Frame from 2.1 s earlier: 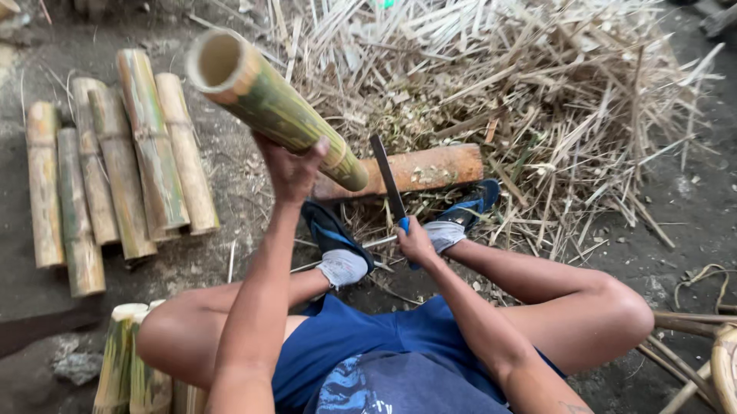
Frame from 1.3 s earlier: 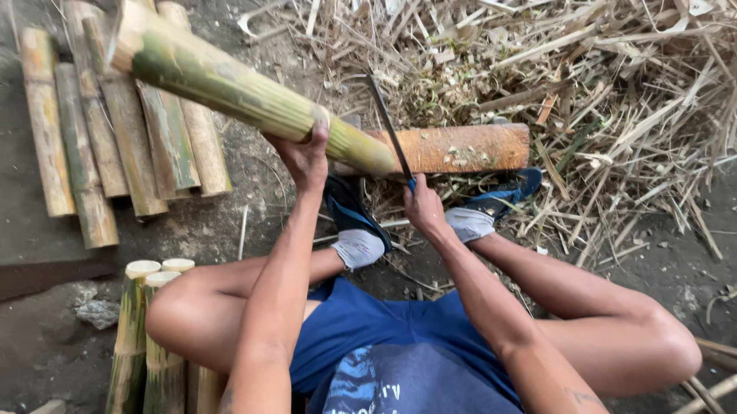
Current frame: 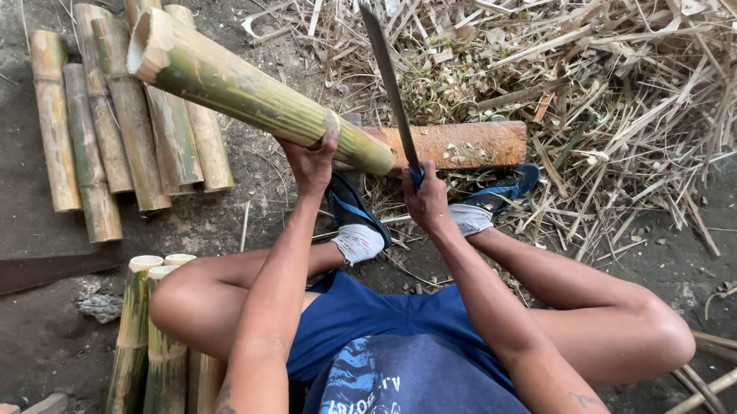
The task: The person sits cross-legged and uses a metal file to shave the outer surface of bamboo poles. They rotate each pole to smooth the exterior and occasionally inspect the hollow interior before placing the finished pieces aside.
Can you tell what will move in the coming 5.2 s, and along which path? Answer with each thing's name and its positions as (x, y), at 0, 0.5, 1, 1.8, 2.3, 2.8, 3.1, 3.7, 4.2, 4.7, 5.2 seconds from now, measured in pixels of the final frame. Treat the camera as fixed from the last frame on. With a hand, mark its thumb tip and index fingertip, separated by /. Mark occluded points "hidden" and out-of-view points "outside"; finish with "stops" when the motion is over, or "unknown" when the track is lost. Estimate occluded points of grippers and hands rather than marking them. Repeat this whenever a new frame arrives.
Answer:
long metal blade with blue handle: (394, 98) (396, 93) (386, 122) (399, 105) (399, 134) (396, 122) (404, 94) (408, 116) (401, 124) (404, 130) (404, 135)
green and yellow shaved bamboo pole: (263, 103) (266, 98) (268, 98) (271, 108) (281, 106) (283, 102) (289, 98) (278, 103) (280, 111) (278, 112) (281, 106)
left hand: (338, 133)/(274, 106) (338, 140)/(295, 107) (343, 143)/(297, 107) (341, 141)/(295, 114) (350, 139)/(308, 109) (349, 141)/(322, 112) (356, 141)/(322, 109) (344, 134)/(304, 108) (347, 142)/(308, 114) (342, 143)/(314, 114) (334, 135)/(277, 106)
right hand: (407, 174)/(417, 169) (409, 174)/(421, 167) (404, 182)/(415, 175) (412, 169)/(418, 165) (415, 179)/(425, 173) (412, 168)/(422, 167) (415, 170)/(426, 165) (420, 180)/(431, 173) (412, 175)/(425, 173) (415, 177)/(427, 175) (413, 184)/(423, 182)

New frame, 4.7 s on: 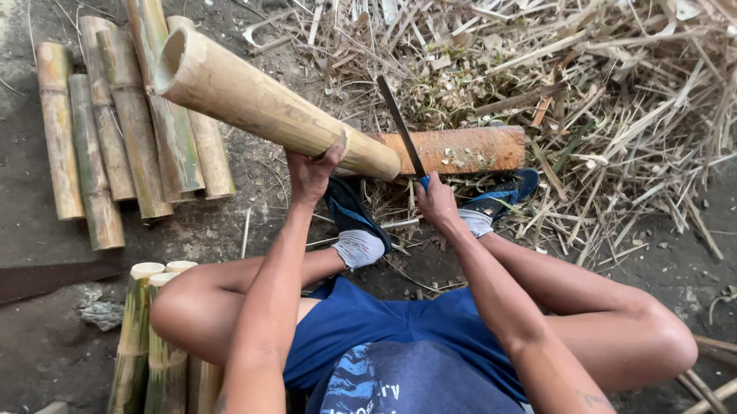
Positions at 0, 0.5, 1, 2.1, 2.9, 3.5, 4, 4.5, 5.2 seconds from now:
long metal blade with blue handle: (403, 131) (403, 136) (413, 92) (396, 132) (406, 134) (384, 107) (408, 92) (393, 102) (396, 104)
green and yellow shaved bamboo pole: (276, 115) (279, 109) (274, 109) (279, 106) (271, 113) (282, 106) (276, 109) (288, 100) (274, 96)
left hand: (340, 145)/(312, 116) (333, 137)/(275, 109) (333, 138)/(279, 112) (339, 142)/(301, 109) (330, 134)/(264, 115) (348, 140)/(279, 117) (338, 141)/(275, 114) (353, 139)/(297, 103) (336, 138)/(293, 101)
right hand: (415, 177)/(427, 175) (413, 184)/(423, 182) (417, 173)/(428, 163) (415, 178)/(427, 174) (414, 186)/(423, 179) (404, 169)/(412, 164) (420, 168)/(431, 162) (411, 168)/(422, 163) (413, 167)/(422, 162)

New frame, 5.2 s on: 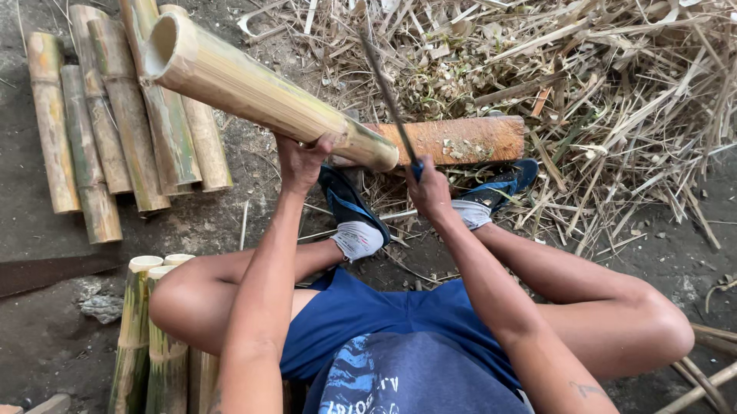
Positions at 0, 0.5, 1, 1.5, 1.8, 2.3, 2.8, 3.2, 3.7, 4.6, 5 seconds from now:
long metal blade with blue handle: (391, 108) (399, 134) (404, 131) (395, 131) (404, 90) (401, 79) (391, 92) (398, 98) (396, 105) (404, 96) (399, 85)
left hand: (332, 142)/(289, 106) (333, 142)/(286, 108) (333, 137)/(282, 114) (332, 137)/(275, 115) (328, 133)/(265, 117) (331, 136)/(282, 113) (346, 135)/(303, 107) (336, 140)/(313, 111) (332, 137)/(306, 110) (336, 135)/(282, 117) (333, 135)/(293, 112)
right hand: (409, 170)/(418, 165) (409, 182)/(418, 179) (412, 185)/(423, 180) (406, 176)/(417, 171) (413, 169)/(422, 162) (412, 164)/(423, 155) (408, 167)/(417, 162) (415, 167)/(425, 163) (413, 173)/(424, 168) (408, 171)/(419, 165) (410, 166)/(420, 161)

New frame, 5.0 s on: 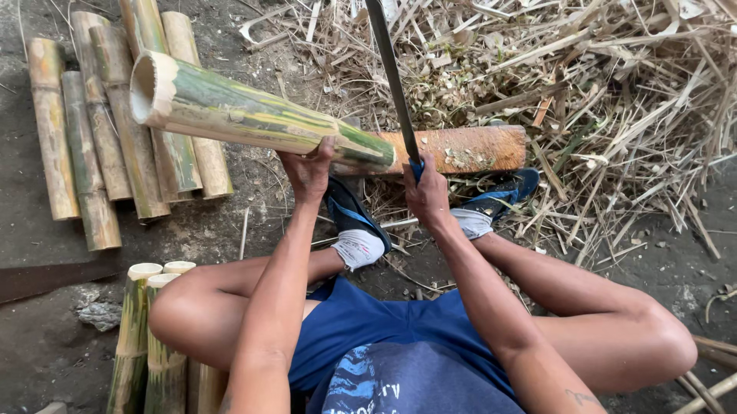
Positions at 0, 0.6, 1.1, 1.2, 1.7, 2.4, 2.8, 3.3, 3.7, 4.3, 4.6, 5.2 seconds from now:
long metal blade with blue handle: (397, 90) (387, 127) (388, 119) (393, 131) (393, 134) (392, 107) (397, 104) (404, 94) (396, 95) (402, 86) (389, 118) (395, 104)
left hand: (332, 141)/(291, 118) (335, 143)/(300, 118) (332, 146)/(314, 121) (333, 145)/(312, 119) (327, 153)/(292, 125) (332, 149)/(307, 128) (331, 145)/(300, 124) (331, 151)/(320, 129) (336, 151)/(323, 130) (325, 141)/(290, 116) (327, 142)/(294, 119) (323, 148)/(299, 121)

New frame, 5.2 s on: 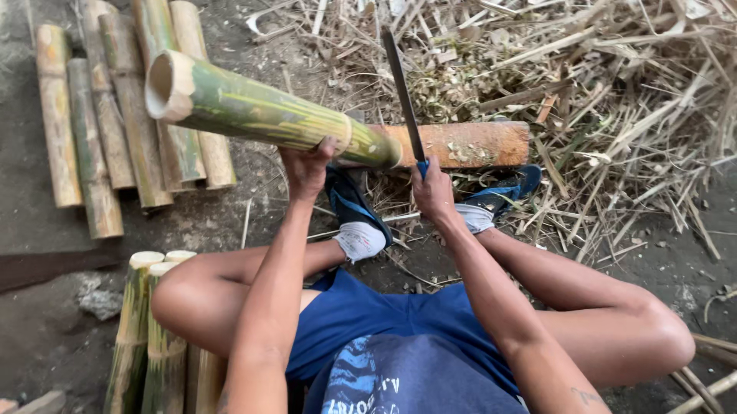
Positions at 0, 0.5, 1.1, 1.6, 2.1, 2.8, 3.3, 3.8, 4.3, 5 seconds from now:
long metal blade with blue handle: (405, 103) (392, 115) (407, 136) (397, 122) (418, 119) (407, 97) (410, 118) (407, 135) (395, 121) (415, 89)
green and yellow shaved bamboo pole: (274, 116) (280, 115) (270, 124) (277, 117) (286, 116) (277, 110) (276, 109) (283, 119) (288, 114) (290, 113)
left hand: (334, 145)/(311, 117) (340, 146)/(319, 117) (325, 140)/(277, 114) (338, 140)/(298, 113) (346, 135)/(286, 108) (339, 140)/(311, 110) (339, 142)/(312, 114) (338, 145)/(281, 115) (349, 140)/(280, 117) (345, 141)/(311, 113)
right hand: (414, 170)/(425, 166) (410, 173)/(421, 167) (415, 187)/(425, 183) (408, 170)/(419, 168) (417, 170)/(429, 169) (417, 175)/(427, 172) (418, 184)/(429, 179) (415, 189)/(427, 184) (406, 176)/(416, 175) (421, 171)/(432, 165)

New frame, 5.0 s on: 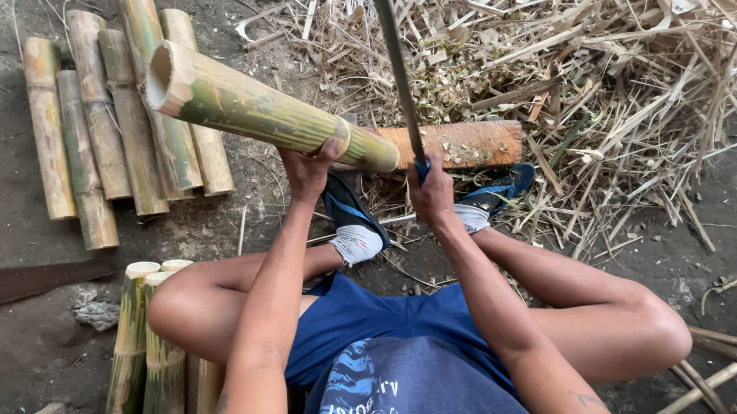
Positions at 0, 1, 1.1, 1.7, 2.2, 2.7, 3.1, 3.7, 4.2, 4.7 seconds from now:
long metal blade with blue handle: (403, 87) (213, 110) (165, 143) (79, 290) (202, 168) (272, 144) (324, 102) (534, 106) (523, 89) (496, 80)
green and yellow shaved bamboo pole: (274, 116) outside outside outside outside stops
pale greenish bamboo pole: (172, 122) (172, 122) (172, 122) (172, 122) (172, 122) (154, 114) (124, 113) (373, 171) (382, 170) (384, 170)
left hand: (334, 142)/(299, 115) (114, 233)/outside (116, 286)/(14, 267) (173, 366)/(144, 343) (221, 212)/(193, 195) (205, 200)/(156, 185) (100, 115)/outside (394, 188)/(322, 125) (408, 185)/(344, 127) (412, 190)/(354, 130)
right hand: (412, 168)/(423, 162) (297, 190)/(311, 185) (262, 203)/(271, 191) (156, 275)/(144, 251) (272, 200)/(285, 184) (325, 193)/(334, 183) (362, 184)/(369, 179) (485, 240)/(501, 229) (465, 201)/(475, 190) (464, 194)/(477, 179)

